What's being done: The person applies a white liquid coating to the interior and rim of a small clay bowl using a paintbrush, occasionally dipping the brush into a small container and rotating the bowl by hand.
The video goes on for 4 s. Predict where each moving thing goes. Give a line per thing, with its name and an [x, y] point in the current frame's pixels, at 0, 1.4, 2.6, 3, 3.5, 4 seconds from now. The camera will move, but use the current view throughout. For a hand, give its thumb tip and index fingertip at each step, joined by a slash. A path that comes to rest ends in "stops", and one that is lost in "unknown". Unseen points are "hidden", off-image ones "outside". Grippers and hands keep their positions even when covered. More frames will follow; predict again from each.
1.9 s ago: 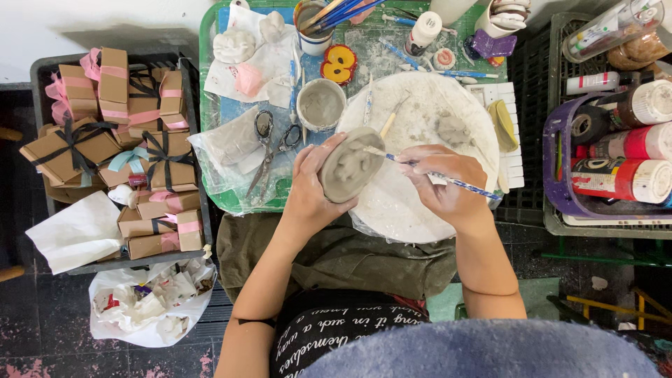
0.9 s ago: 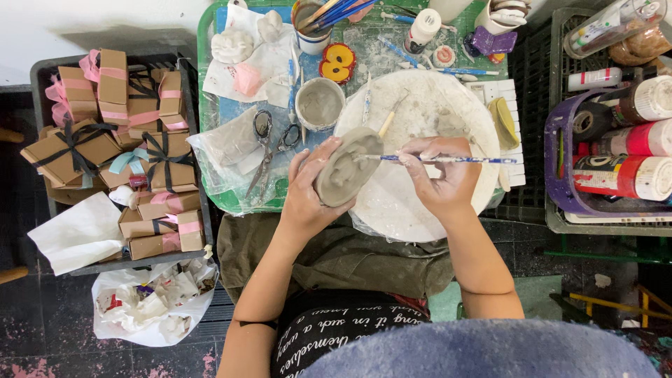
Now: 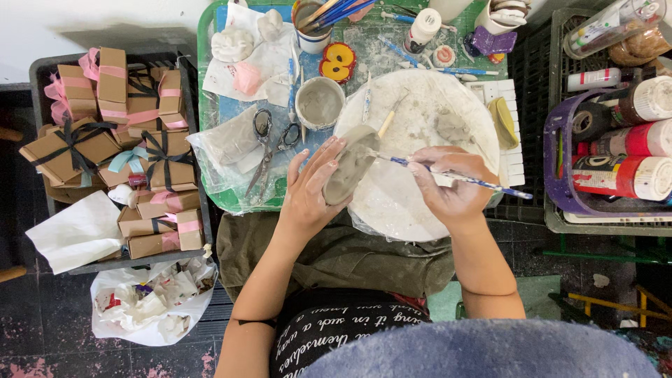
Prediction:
blue clay-speckled paintbrush: [449, 174] [434, 177] [440, 146] [442, 141] [435, 173] [451, 161]
right hand: [411, 164]/[440, 160] [401, 170]/[422, 166] [420, 144]/[441, 139] [420, 139]/[440, 133] [400, 169]/[424, 164] [420, 156]/[447, 151]

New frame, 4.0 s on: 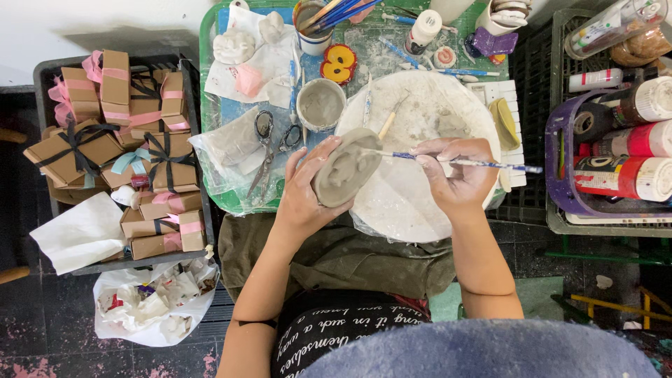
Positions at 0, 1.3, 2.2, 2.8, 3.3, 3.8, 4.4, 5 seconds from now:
small oval gray clay bowl: [348, 167] [387, 175] [419, 192] stops
blue clay-speckled paintbrush: [452, 161] [501, 163] [430, 94] [397, 58] [384, 66] [430, 31] outside [582, 81]
left hand: [353, 200]/[329, 162] [387, 210]/[361, 157] [387, 206]/[360, 158] [346, 137]/[311, 85] [343, 136]/[305, 92] [344, 136]/[307, 94] [342, 138]/[305, 98] [347, 149]/[336, 112]
right hand: [420, 156]/[448, 150] [498, 157]/[515, 159] [425, 96]/[440, 83] [388, 66]/[400, 55] [381, 72]/[388, 59] [422, 33]/[437, 16] outside [577, 68]/[571, 78]

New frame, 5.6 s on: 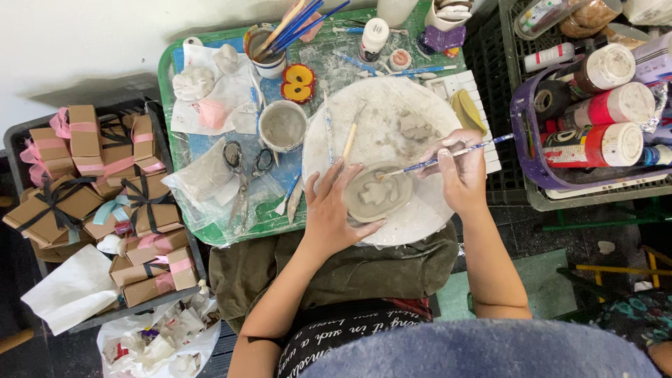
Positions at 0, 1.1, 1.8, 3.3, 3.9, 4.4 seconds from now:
blue clay-speckled paintbrush: [445, 155] [444, 154] [443, 149] [396, 131] [449, 196] [426, 238]
right hand: [443, 151]/[450, 141] [435, 150]/[441, 141] [434, 146]/[440, 136] [390, 132]/[383, 123] [433, 195]/[439, 189] [416, 232]/[421, 236]

